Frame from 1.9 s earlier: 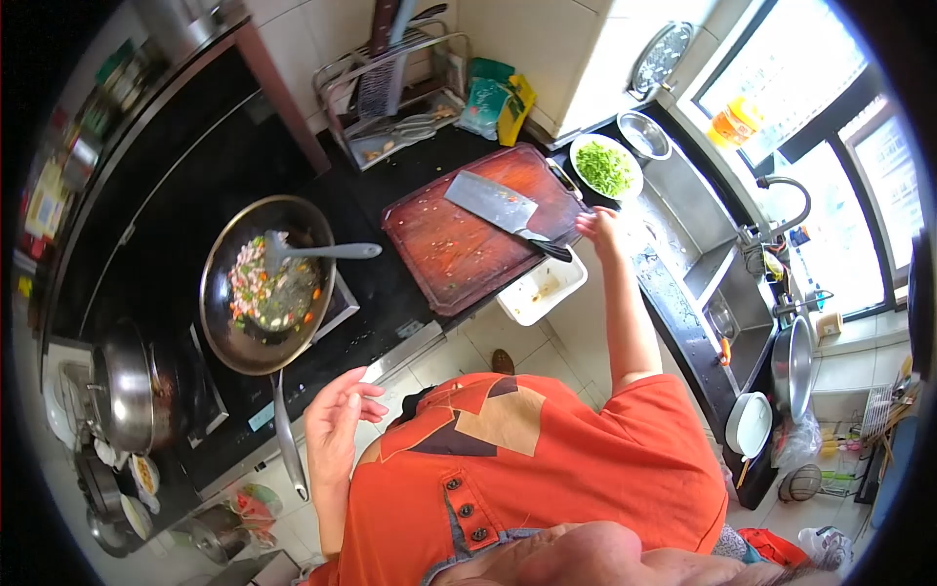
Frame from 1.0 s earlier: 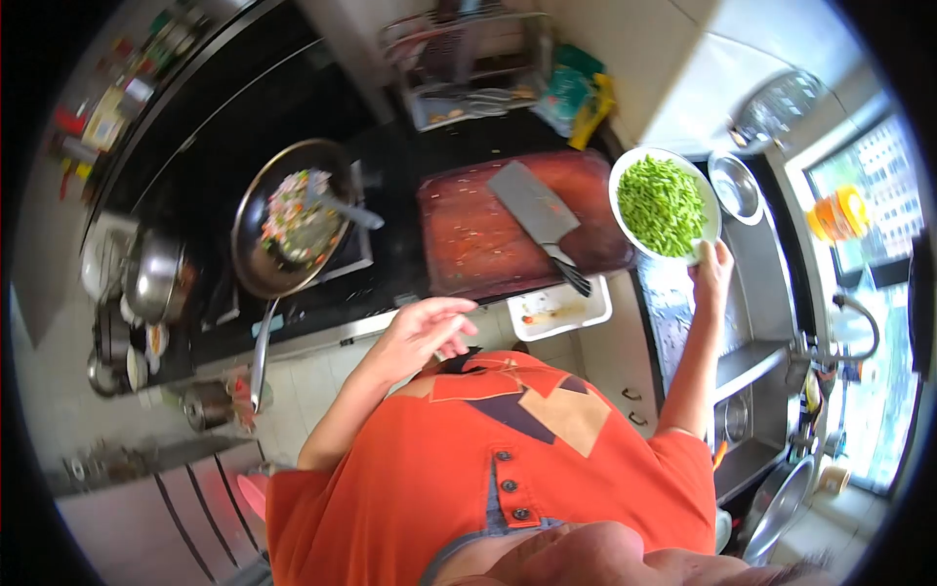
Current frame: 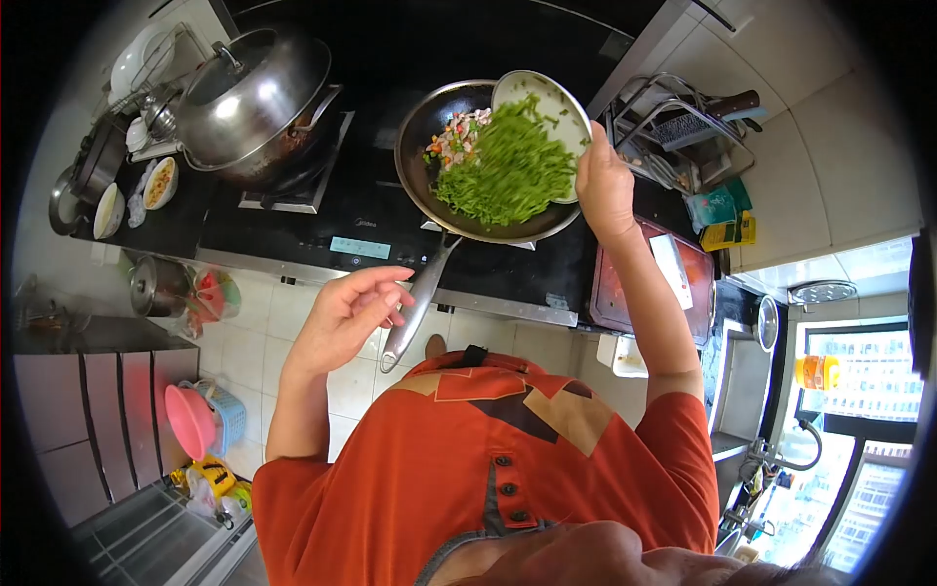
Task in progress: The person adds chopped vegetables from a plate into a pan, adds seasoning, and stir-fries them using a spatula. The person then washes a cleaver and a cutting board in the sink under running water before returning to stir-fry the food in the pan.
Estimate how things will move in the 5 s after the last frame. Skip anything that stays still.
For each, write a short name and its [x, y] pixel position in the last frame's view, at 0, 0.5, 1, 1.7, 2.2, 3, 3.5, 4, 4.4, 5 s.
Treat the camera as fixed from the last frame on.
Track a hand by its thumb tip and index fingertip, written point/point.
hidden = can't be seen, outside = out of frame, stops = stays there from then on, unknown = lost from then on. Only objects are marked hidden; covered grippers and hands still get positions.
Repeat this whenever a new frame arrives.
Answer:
white round plate: [545, 132] [570, 118] [508, 141] [484, 113] [469, 114] [417, 77] [650, 173] [738, 335] [731, 323] [741, 323]
chopped green vegetables: [508, 173] [486, 193] stops
left hand: [395, 296]/[409, 274] [390, 186]/[398, 172] [458, 82]/[476, 105] [413, 91]/[428, 103] [416, 86]/[418, 84] [343, 80]/[353, 77] [623, 143]/[609, 138] [729, 327]/[724, 330] [702, 337]/[697, 344] [663, 348]/[658, 348]
right hand: [584, 154]/[593, 123] [634, 138]/[632, 129] [578, 134]/[564, 130] [426, 166]/[427, 163] [455, 111]/[463, 107] [497, 146]/[501, 144] [681, 232]/[669, 222] [742, 361]/[736, 356] [731, 353]/[730, 346] [741, 341]/[738, 339]

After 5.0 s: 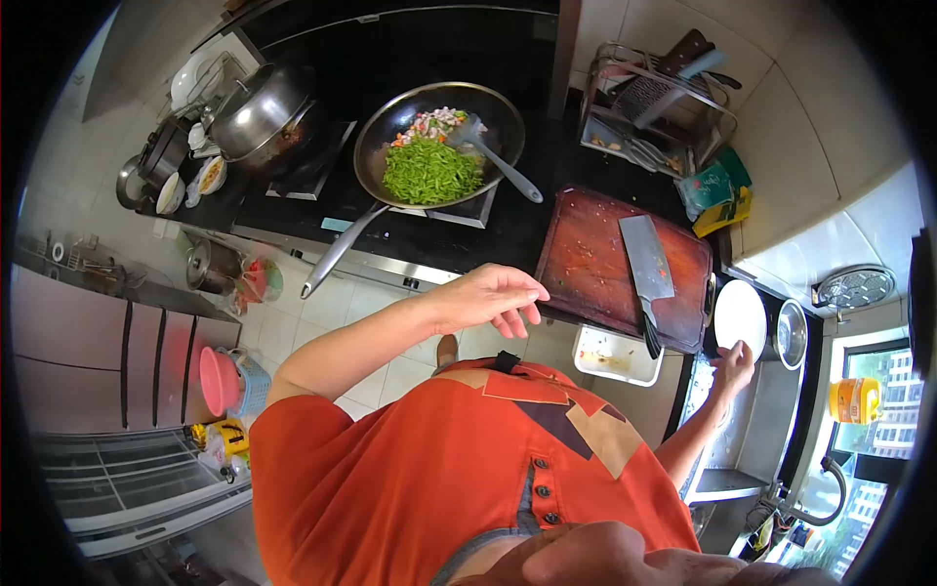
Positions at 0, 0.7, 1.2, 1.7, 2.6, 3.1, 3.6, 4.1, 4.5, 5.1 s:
small seasoning jar: hidden hidden hidden hidden [325, 165] [355, 164] [321, 170] [311, 176] [321, 172] [348, 179]
small metal seasoning spoon: hidden hidden hidden hidden [346, 158] [391, 173] [396, 131] [444, 119] [443, 126] [380, 179]
left hand: [536, 292]/[546, 300] [346, 200]/[347, 203] outside outside [348, 188]/[299, 134] [374, 191]/[335, 127] [345, 188]/[299, 136] [334, 193]/[286, 144] [343, 191]/[297, 138] [365, 206]/[331, 142]
right hand: [735, 339]/[736, 339] [433, 193]/[437, 185] [425, 167]/[426, 157] [490, 171]/[488, 162] [358, 162]/[355, 152] [406, 161]/[400, 166] [436, 116]/[431, 121] [481, 112]/[479, 115] [479, 119]/[478, 123] [385, 171]/[385, 175]

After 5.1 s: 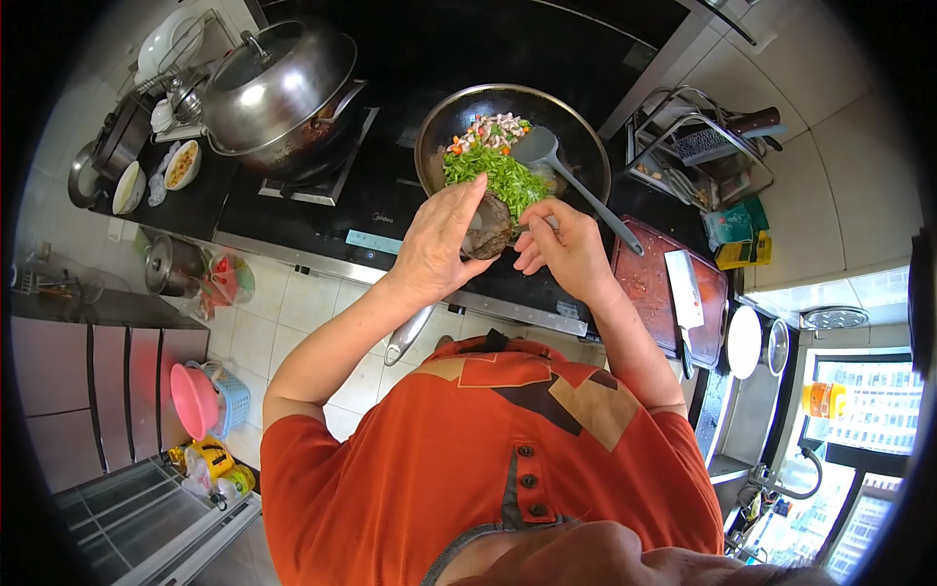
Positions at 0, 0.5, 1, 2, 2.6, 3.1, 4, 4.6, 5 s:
gray spatula: [574, 182] [574, 182] [574, 182] [574, 182] [574, 182] [576, 178] [566, 199] [573, 231] [535, 176]
small seasoning jar: [486, 226] [477, 213] [465, 206] [441, 193] outside hidden hidden hidden hidden
small metal seasoning spoon: [518, 227] [500, 216] [536, 121] [480, 166] hidden hidden hidden hidden hidden
left hand: [487, 254]/[484, 175] [490, 245]/[462, 155] unknown
right hand: [531, 221]/[523, 222] [561, 200]/[549, 203] [594, 127]/[583, 127] [551, 144]/[539, 151] [654, 224]/[661, 211] [612, 242]/[616, 210] [629, 242]/[622, 225] [661, 273]/[651, 254] [594, 217]/[593, 200]

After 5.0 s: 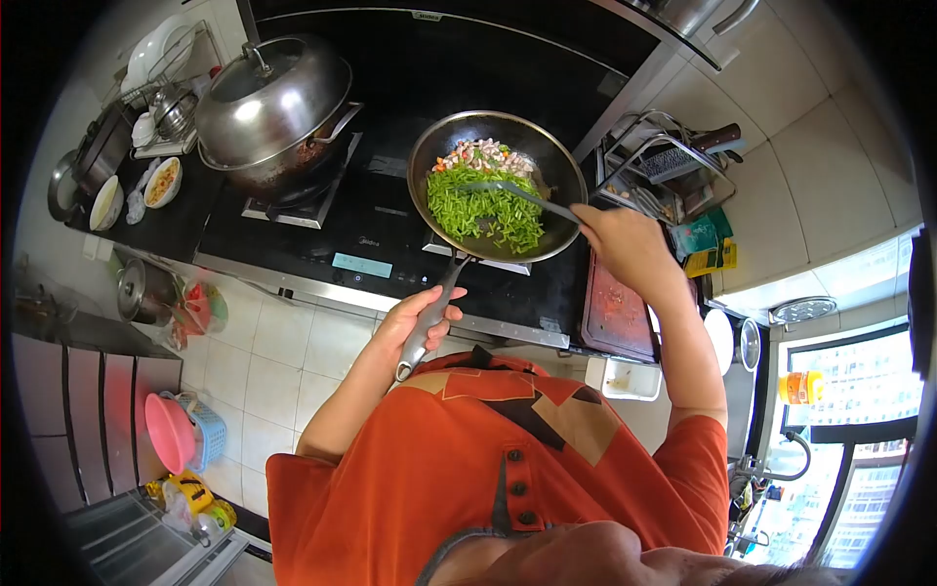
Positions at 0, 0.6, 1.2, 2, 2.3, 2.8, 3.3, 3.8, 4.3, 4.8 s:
gray spatula: [527, 196] [560, 225] [550, 195] [521, 164] [518, 208] [562, 209] [595, 191] [540, 188] [528, 171] [485, 167]
right hand: [583, 231]/[581, 216] [629, 253]/[612, 241] [589, 220]/[586, 218] [588, 203]/[580, 194] [582, 239]/[572, 221] [633, 233]/[617, 219] [647, 204]/[643, 201] [600, 217]/[595, 201] [589, 188]/[579, 177] [556, 184]/[541, 178]

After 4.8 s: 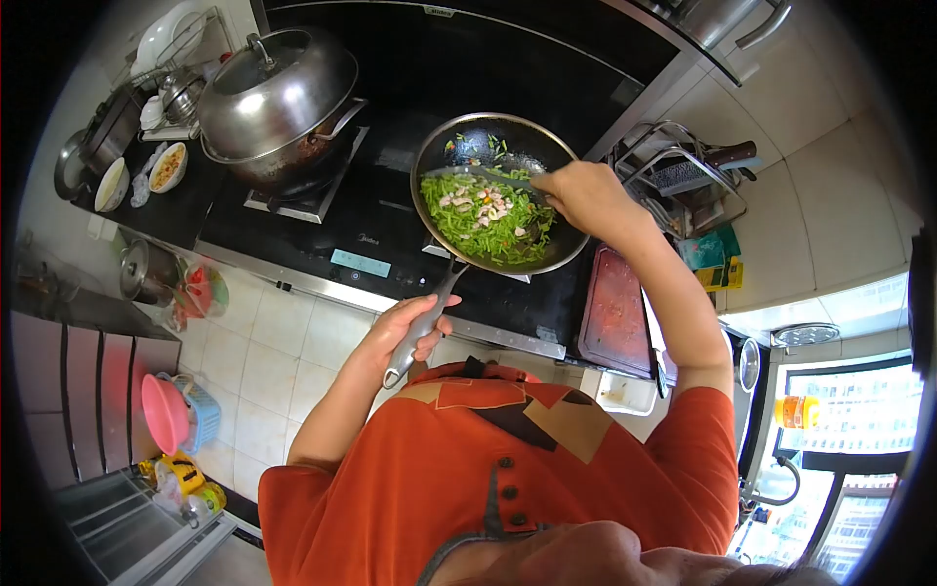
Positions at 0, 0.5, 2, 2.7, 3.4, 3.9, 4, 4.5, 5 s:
gray spatula: [486, 174] [500, 240] [536, 212] [500, 177] [555, 198] [549, 202] [547, 188] [523, 212] [545, 190]
right hand: [560, 196]/[545, 188] [579, 291]/[570, 275] [617, 232]/[609, 224] [554, 212]/[551, 204] [620, 236]/[620, 232] [593, 230]/[591, 220] [609, 225]/[606, 211] [601, 246]/[590, 233] [593, 249]/[589, 232]

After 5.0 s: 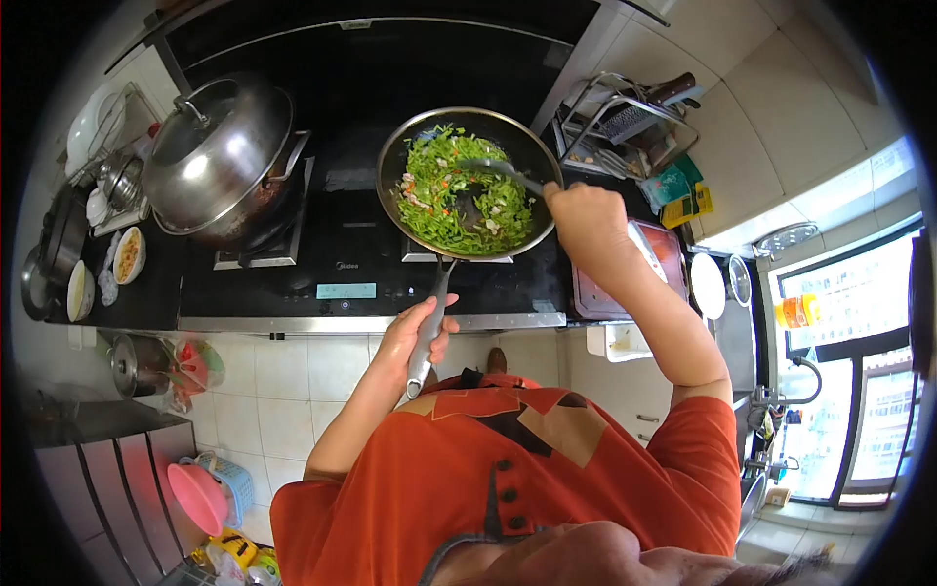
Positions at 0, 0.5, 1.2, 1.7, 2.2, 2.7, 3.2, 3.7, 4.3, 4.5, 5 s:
gray spatula: [507, 171] [507, 230] [519, 240] [519, 240] [519, 240] hidden hidden hidden hidden hidden hidden
cleaver with black handle: [647, 256] [647, 256] [647, 256] [645, 267] [675, 272] [750, 362] [771, 361] [771, 349] [762, 350] [744, 355] [756, 360]
left hand: [432, 296]/[454, 296] [473, 323]/[491, 327] [654, 359]/[647, 355] [659, 314]/[660, 324] [691, 321]/[684, 324] [754, 377]/[751, 382] [769, 368]/[766, 371] [766, 362]/[765, 365] [756, 363]/[753, 366] [734, 358]/[733, 356] [745, 357]/[749, 354]
right hand: [569, 216]/[562, 200] [550, 310]/[561, 273] [679, 365]/[679, 362] [688, 365]/[687, 361] [719, 386]/[718, 387] [756, 394]/[751, 395] [767, 381]/[764, 386] stops

